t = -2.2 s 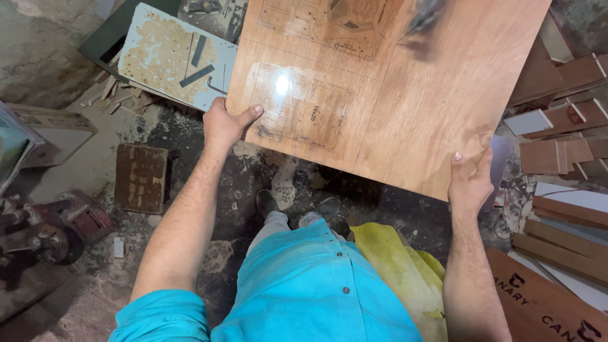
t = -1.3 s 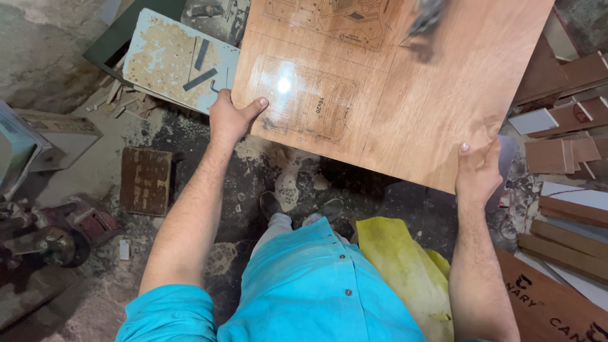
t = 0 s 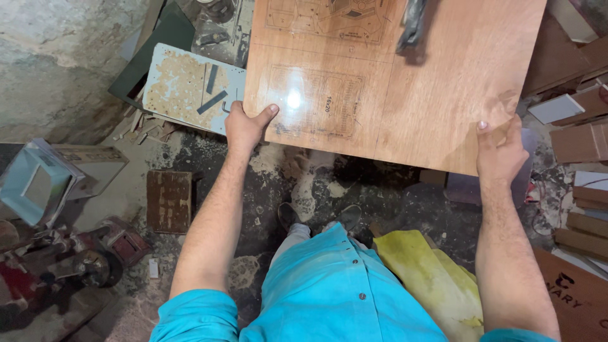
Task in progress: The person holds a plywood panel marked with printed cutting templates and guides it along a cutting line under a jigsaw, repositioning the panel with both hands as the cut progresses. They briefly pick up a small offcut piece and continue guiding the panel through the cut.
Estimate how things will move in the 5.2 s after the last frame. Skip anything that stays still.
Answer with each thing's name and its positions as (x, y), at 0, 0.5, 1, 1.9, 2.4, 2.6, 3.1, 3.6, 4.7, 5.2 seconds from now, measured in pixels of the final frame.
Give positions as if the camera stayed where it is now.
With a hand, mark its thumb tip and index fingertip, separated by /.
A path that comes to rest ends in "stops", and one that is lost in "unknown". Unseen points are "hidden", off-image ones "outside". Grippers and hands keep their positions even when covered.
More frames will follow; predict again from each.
left hand: (278, 105)/(250, 106) (277, 106)/(252, 105) (275, 104)/(249, 103) (280, 104)/(252, 106) (279, 101)/(250, 99) (280, 99)/(252, 92) (278, 97)/(250, 92) (280, 90)/(251, 87) (282, 82)/(254, 82) (282, 80)/(256, 79)
right hand: (479, 123)/(515, 116) (477, 124)/(512, 116) (476, 125)/(506, 119) (475, 121)/(502, 121) (481, 135)/(508, 131) (481, 135)/(507, 133) (483, 133)/(508, 132) (485, 131)/(510, 130) (491, 118)/(519, 119) (494, 110)/(518, 116)

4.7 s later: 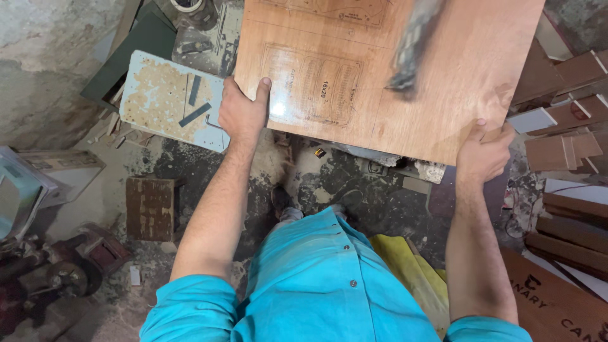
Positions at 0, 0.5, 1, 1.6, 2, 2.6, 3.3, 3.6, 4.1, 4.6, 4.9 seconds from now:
plywood panel with printed templates: (373, 66) (374, 64) (376, 61) (377, 57) (378, 55) (378, 48) (377, 45) (377, 43) (375, 42) (377, 35) (375, 33)
left hand: (268, 81)/(238, 80) (268, 79)/(239, 77) (275, 73)/(241, 77) (274, 65)/(236, 70) (277, 60)/(241, 73) (277, 52)/(244, 67) (279, 46)/(245, 61) (280, 43)/(244, 58) (281, 39)/(242, 50) (279, 30)/(245, 45) (280, 28)/(245, 44)
right hand: (481, 121)/(507, 123) (483, 113)/(507, 120) (483, 108)/(500, 119) (484, 106)/(501, 115) (485, 102)/(496, 119) (487, 97)/(495, 121) (491, 87)/(497, 111) (492, 82)/(499, 106) (494, 71)/(503, 94) (496, 61)/(504, 89) (495, 56)/(501, 84)

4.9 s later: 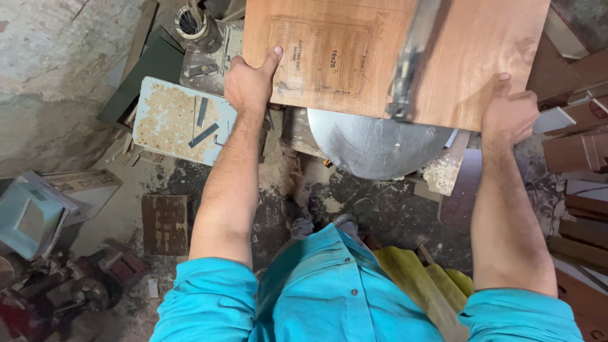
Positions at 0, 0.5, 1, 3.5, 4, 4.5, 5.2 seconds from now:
plywood panel with printed templates: (376, 51) (363, 53) (302, 56) hidden (300, 162) (312, 171) (305, 164)
plywood offcut with brown logo back: hidden hidden (472, 90) (532, 96) stops
left hand: (281, 52)/(249, 69) (282, 41)/(248, 59) (265, 72)/(233, 85) unknown
right hand: (502, 67)/(510, 95) (503, 59)/(512, 89) (517, 111)/(516, 130) (585, 162)/(578, 162) (375, 251)/(378, 233) (443, 218)/(423, 216) (427, 179)/(454, 158)

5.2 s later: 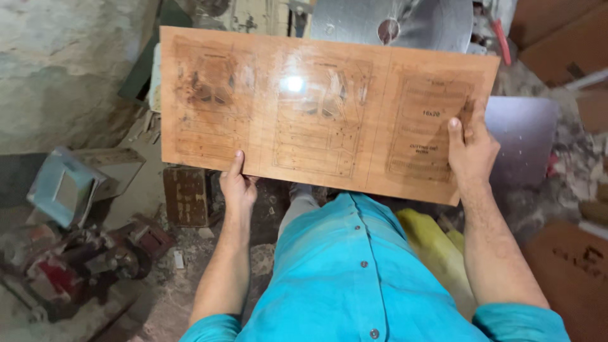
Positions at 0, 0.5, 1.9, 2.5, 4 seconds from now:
plywood panel with printed templates: (321, 109) (318, 105) (320, 104) (318, 104) (317, 93)
left hand: (237, 144)/(239, 138) (235, 134)/(240, 138) (236, 136)/(244, 139) (236, 139)/(244, 143) (237, 127)/(244, 133)
right hand: (452, 119)/(483, 93) (449, 119)/(479, 101) (452, 111)/(481, 90) (451, 107)/(480, 86) (454, 97)/(484, 74)

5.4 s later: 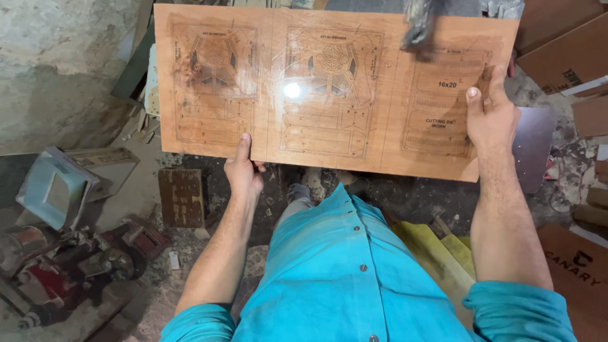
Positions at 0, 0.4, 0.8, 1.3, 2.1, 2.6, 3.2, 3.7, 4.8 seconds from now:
plywood panel with printed templates: (330, 90) (332, 86) (327, 80) (321, 75) (320, 70) (326, 65) (325, 63) (320, 67) (317, 61)
left hand: (244, 127)/(253, 132) (246, 124)/(255, 131) (244, 116)/(253, 125) (239, 108)/(247, 117) (238, 100)/(248, 111) (240, 96)/(249, 105) (243, 92)/(251, 101) (239, 88)/(248, 97) (237, 72)/(248, 84)
right hand: (470, 89)/(502, 62) (473, 81)/(503, 53) (470, 74)/(503, 47) (466, 72)/(501, 43) (469, 61)/(501, 33) (474, 51)/(504, 23) (469, 87)/(500, 53) (468, 95)/(488, 75) (472, 85)/(492, 67)

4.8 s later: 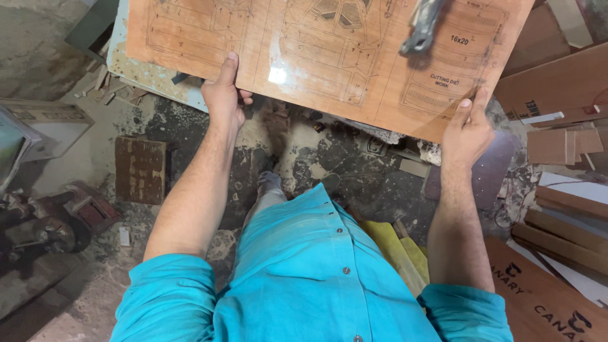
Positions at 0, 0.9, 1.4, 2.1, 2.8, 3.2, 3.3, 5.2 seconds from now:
plywood panel with printed templates: (321, 46) (324, 40) (325, 35) (324, 32) (330, 29) (327, 24) (327, 24) (343, 40)
left hand: (232, 40)/(242, 57) (236, 26)/(249, 48) (237, 18)/(248, 39) (238, 9)/(248, 32) outside/(250, 24) outside/(246, 18) outside/(244, 16) unknown
right hand: (465, 101)/(485, 86) (472, 86)/(493, 71) (475, 78)/(495, 64) (479, 70)/(499, 56) (482, 63)/(503, 50) (483, 56)/(505, 43) (483, 57)/(505, 43) (475, 53)/(487, 81)

